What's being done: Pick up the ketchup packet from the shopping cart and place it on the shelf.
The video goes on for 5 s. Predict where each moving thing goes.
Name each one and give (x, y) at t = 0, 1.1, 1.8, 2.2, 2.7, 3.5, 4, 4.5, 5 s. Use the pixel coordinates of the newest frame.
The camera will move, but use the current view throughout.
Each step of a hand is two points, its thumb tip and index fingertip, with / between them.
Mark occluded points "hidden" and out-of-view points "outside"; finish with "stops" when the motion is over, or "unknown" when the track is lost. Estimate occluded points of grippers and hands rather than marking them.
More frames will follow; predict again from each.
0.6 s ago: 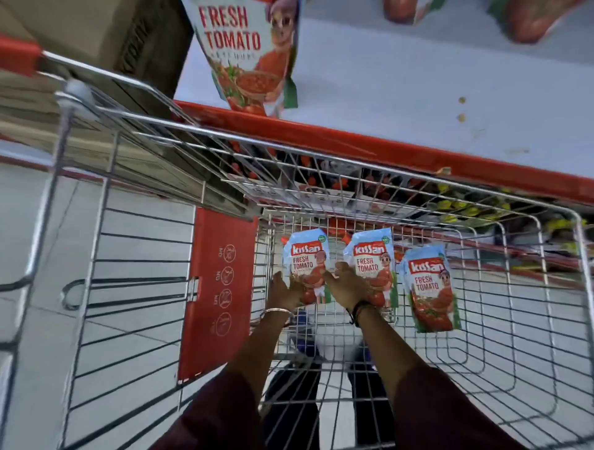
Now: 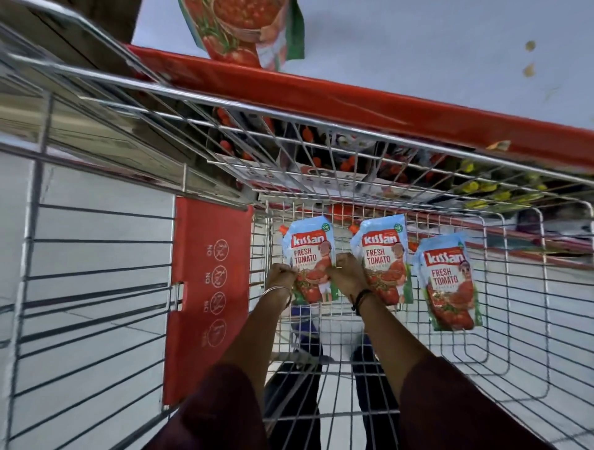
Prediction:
Kissan ketchup pouch: (310, 260) (493, 191) outside outside outside stops
Kissan ketchup pouch: (383, 260) (383, 260) (383, 260) (383, 260) (383, 260) (382, 260) (393, 267) (519, 266) outside
left hand: (299, 274)/(296, 272) (384, 224)/(384, 232) outside (413, 12)/outside (391, 195)/(372, 172) (372, 274)/(363, 270) (379, 279)/(368, 271) (457, 280)/(462, 272) outside
right hand: (320, 270)/(326, 268) (502, 247)/(569, 234) (534, 24)/outside (514, 32)/outside (473, 239)/(494, 217) (393, 267)/(400, 267) (405, 275)/(411, 262) (542, 276)/(573, 265) unknown

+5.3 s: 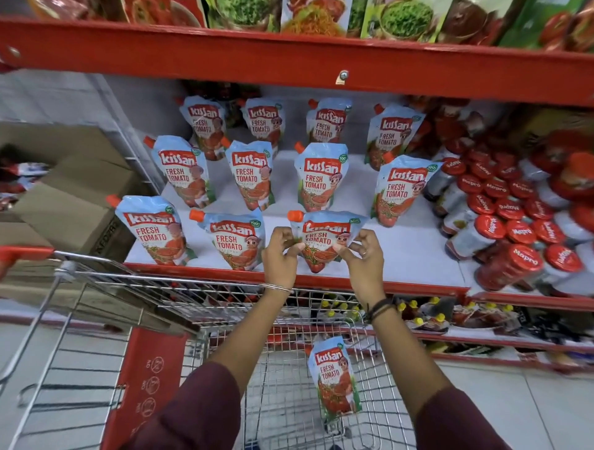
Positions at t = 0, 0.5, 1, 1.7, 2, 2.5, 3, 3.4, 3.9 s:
Kissan ketchup pouch: (333, 377) (333, 377) (333, 377) (330, 369) (327, 378) (327, 375) (355, 338) (425, 273) (417, 244)
left hand: (300, 245)/(294, 236) (302, 257)/(295, 247) (303, 313)/(297, 300) (315, 391)/(317, 385) (309, 389)/(311, 384) (319, 384)/(313, 377) (333, 347)/(334, 340) (399, 281)/(398, 273) (395, 251)/(398, 245)
right hand: (336, 243)/(349, 236) (335, 256)/(345, 252) (346, 331)/(352, 322) (333, 384)/(348, 372) (333, 382)/(347, 382) (333, 385)/(340, 383) (361, 351)/(371, 344) (433, 284)/(451, 283) (427, 253)/(441, 254)

